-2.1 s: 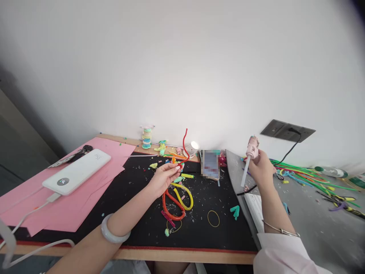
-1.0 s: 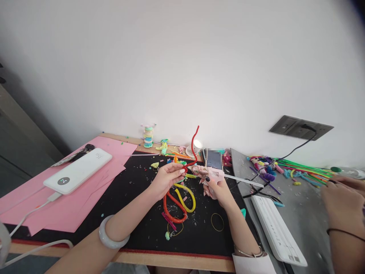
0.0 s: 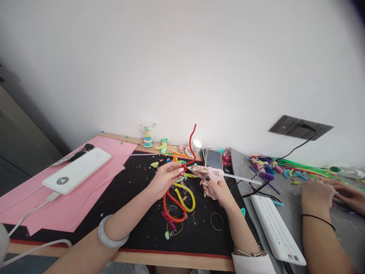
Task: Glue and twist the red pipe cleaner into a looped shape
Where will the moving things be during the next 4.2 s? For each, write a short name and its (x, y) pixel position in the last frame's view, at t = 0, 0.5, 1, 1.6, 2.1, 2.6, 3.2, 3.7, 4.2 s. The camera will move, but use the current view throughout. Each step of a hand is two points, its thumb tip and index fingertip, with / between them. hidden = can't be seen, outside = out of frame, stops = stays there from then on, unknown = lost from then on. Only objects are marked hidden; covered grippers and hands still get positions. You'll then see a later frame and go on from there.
red pipe cleaner: (190, 148) (189, 146) (189, 146) (186, 145) (186, 145) (187, 145) (206, 161) (209, 168) (209, 171)
pink hot glue gun: (209, 174) (209, 175) (207, 176) (232, 164) (240, 168) (237, 171) (239, 177) stops
left hand: (183, 169)/(181, 166) (182, 168)/(181, 165) (183, 168)/(181, 165) (181, 167)/(179, 163) (180, 167)/(179, 164) (181, 167)/(179, 164) (189, 178)/(188, 176) (188, 178)/(187, 176) (188, 172)/(185, 166)
right hand: (206, 177)/(202, 183) (206, 177)/(202, 183) (202, 180)/(201, 185) (225, 171)/(221, 175) (237, 174)/(243, 171) (239, 182)/(243, 174) (208, 172)/(208, 167) (200, 175)/(201, 184) (197, 178)/(197, 188)

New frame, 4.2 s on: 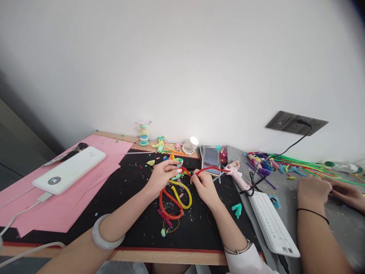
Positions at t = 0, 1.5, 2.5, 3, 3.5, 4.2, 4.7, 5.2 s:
red pipe cleaner: (205, 168) (201, 177) (202, 178) (202, 176) (203, 172) (202, 169) stops
right hand: (193, 175)/(193, 185) (186, 177)/(183, 185) (185, 176)/(184, 188) (186, 174)/(185, 184) (185, 174)/(183, 174) (187, 173)/(187, 171) stops

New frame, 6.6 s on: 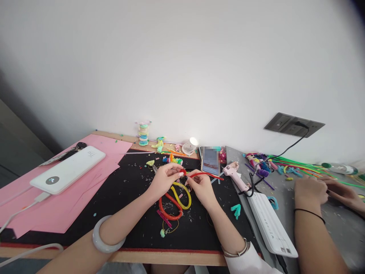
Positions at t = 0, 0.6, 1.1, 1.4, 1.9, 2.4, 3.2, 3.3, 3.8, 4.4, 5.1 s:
red pipe cleaner: (202, 174) (202, 173) (201, 172) (201, 171) (201, 172) (201, 172) (202, 170) (201, 170) (204, 174) (202, 169) (196, 164)

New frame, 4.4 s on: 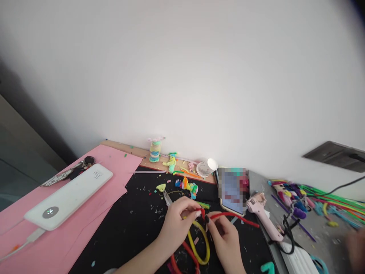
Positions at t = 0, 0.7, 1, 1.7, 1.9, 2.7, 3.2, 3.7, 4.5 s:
red pipe cleaner: (227, 214) (221, 208) (218, 199) (212, 198) (212, 199) (191, 182) stops
pink hot glue gun: (261, 212) (261, 212) (261, 212) (261, 212) (261, 212) (258, 208) (260, 205) (267, 205) (246, 217)
left hand: (199, 212)/(201, 213) (204, 218)/(201, 212) (206, 223)/(202, 214) (207, 227)/(205, 221) (208, 230)/(205, 226) (197, 209)/(195, 204) stops
right hand: (207, 219)/(205, 221) (209, 222)/(209, 232) (214, 219)/(213, 232) (213, 221)/(210, 230) (214, 220)/(212, 230) (263, 219)/(267, 204) (261, 218)/(271, 211) (268, 221)/(277, 212) (243, 226)/(232, 217)

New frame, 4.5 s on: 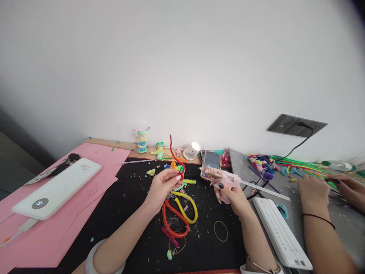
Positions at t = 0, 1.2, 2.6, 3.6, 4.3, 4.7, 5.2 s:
red pipe cleaner: (175, 158) (174, 158) (174, 158) (174, 159) (179, 160) (197, 176) (214, 183)
pink hot glue gun: (225, 181) (211, 184) (210, 185) (248, 172) (235, 177) (238, 181) (238, 181)
left hand: (181, 176)/(179, 174) (182, 177)/(180, 174) (182, 177)/(181, 174) (180, 177)/(179, 173) (184, 181)/(182, 178) (193, 194)/(192, 193) (190, 188)/(188, 187)
right hand: (220, 183)/(213, 182) (207, 189)/(205, 192) (207, 188)/(203, 192) (242, 178)/(243, 175) (241, 183)/(241, 178) (216, 182)/(213, 177) (202, 185)/(205, 193)

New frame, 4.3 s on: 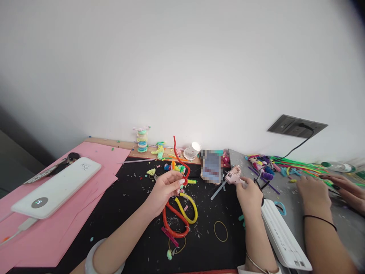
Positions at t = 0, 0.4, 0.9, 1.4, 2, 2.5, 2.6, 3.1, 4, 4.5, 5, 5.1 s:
red pipe cleaner: (179, 160) (197, 176) (214, 183) (210, 196) (204, 195) (203, 194) (203, 194) (206, 190) (209, 180) stops
left hand: (184, 180)/(182, 178) (193, 194)/(192, 193) (190, 188)/(188, 187) (187, 182)/(183, 179) (185, 180)/(182, 177) (185, 180)/(182, 177) (186, 180)/(182, 177) (185, 179)/(183, 177) (186, 187)/(184, 183) (186, 187)/(184, 186) stops
right hand: (241, 184)/(241, 179) (216, 183)/(213, 177) (202, 185)/(205, 193) (197, 190)/(200, 198) (193, 190)/(193, 199) (191, 189)/(189, 198) (191, 189)/(188, 198) (193, 186)/(192, 193) (198, 184)/(198, 192) stops

